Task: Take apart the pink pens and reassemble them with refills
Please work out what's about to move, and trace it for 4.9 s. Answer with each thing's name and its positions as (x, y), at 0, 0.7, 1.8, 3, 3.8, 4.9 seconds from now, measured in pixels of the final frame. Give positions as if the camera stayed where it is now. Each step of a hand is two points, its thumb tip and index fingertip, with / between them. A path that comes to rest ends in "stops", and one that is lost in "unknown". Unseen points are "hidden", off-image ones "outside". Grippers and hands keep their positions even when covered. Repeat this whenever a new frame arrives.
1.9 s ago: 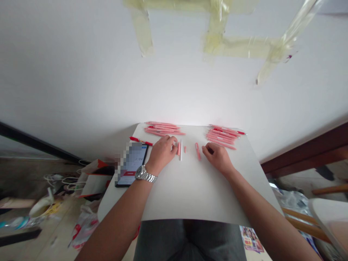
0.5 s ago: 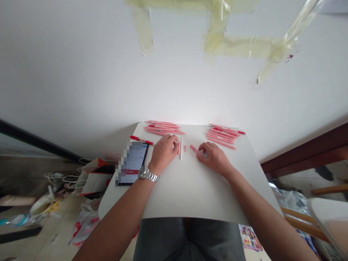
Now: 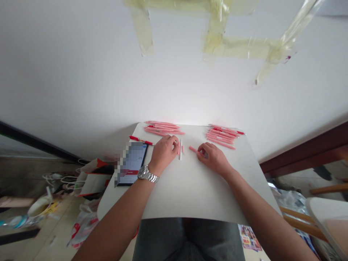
pink pen upper barrel with clip: (194, 150) (197, 147) (199, 145) (197, 146) (195, 147) (196, 144)
left hand: (175, 144)/(178, 144) (179, 145)/(181, 145) (185, 155)/(184, 150) (184, 144)/(185, 144) (187, 144)/(189, 144) (181, 144)/(183, 140)
right hand: (199, 154)/(200, 153) (203, 151)/(202, 152) (204, 148)/(205, 150) (202, 148)/(202, 150) stops

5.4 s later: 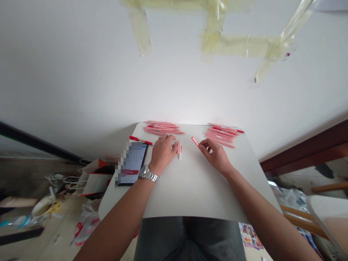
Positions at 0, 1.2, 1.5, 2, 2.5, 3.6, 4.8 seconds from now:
small pink pen click cam: (182, 149) (182, 147) (182, 147) (183, 147) (185, 143) (185, 139) (187, 141)
left hand: (174, 145)/(177, 142) (181, 149)/(183, 143) (180, 151)/(183, 146) (181, 150)/(184, 147) (185, 147)/(186, 138) (184, 138)/(180, 137) (188, 142)/(187, 142)

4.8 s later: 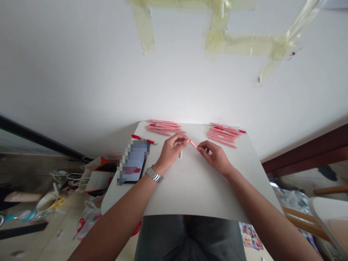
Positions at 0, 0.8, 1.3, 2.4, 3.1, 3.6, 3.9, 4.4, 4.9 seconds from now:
pink pen upper barrel with clip: (194, 145) (196, 146) (197, 147) (197, 145) (204, 143) stops
left hand: (190, 141)/(189, 141) (194, 146)/(193, 142) (196, 148)/(196, 146) (192, 145)/(194, 145) (190, 144)/(192, 144) stops

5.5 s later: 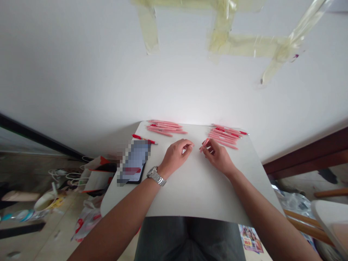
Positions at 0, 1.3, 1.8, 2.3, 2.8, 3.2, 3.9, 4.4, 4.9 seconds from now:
left hand: (192, 146)/(194, 148) (192, 147)/(194, 148) (192, 147)/(195, 148) (192, 147)/(194, 148) (193, 146)/(194, 148) (191, 146)/(193, 147) (177, 138)/(179, 138) (184, 144)/(185, 142) (187, 144)/(186, 144)
right hand: (203, 149)/(205, 148) (205, 145)/(205, 145) (205, 145)/(207, 137) (207, 142)/(209, 139) (208, 142)/(209, 141) (207, 142)/(209, 142) (206, 143)/(208, 143) stops

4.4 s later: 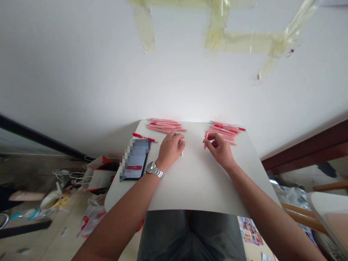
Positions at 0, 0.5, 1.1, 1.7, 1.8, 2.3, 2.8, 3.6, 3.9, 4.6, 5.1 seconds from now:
pink pen upper barrel with clip: (206, 140) (205, 141) (205, 141) (206, 140) (206, 141) (203, 142) (200, 144) stops
white pen refill: (182, 148) (182, 149) (187, 153) (191, 149) (192, 145) (188, 141) (185, 134) (192, 137) stops
left hand: (183, 142)/(184, 140) (186, 141)/(185, 142) (190, 149)/(189, 150) (191, 149)/(190, 151) (191, 146)/(190, 147) (189, 137)/(187, 140) (184, 132)/(184, 131) (194, 140)/(193, 140) stops
right hand: (205, 140)/(206, 140) (204, 141)/(205, 141) (204, 141)/(205, 141) (205, 141)/(206, 141) (205, 141)/(206, 141) (202, 144)/(203, 143) (200, 147)/(200, 145) stops

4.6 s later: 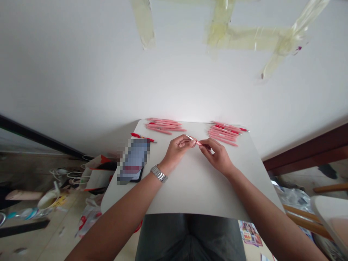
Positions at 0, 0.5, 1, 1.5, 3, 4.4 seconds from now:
white pen refill: (192, 139) (193, 138) (198, 136) stops
pink pen lower barrel: hidden hidden (179, 146) (179, 146) (194, 146) (178, 140)
left hand: (196, 142)/(195, 143) (196, 143)/(195, 141) (178, 138)/(182, 135) (176, 145)/(180, 144) (185, 139)/(185, 138) (184, 138)/(183, 138)

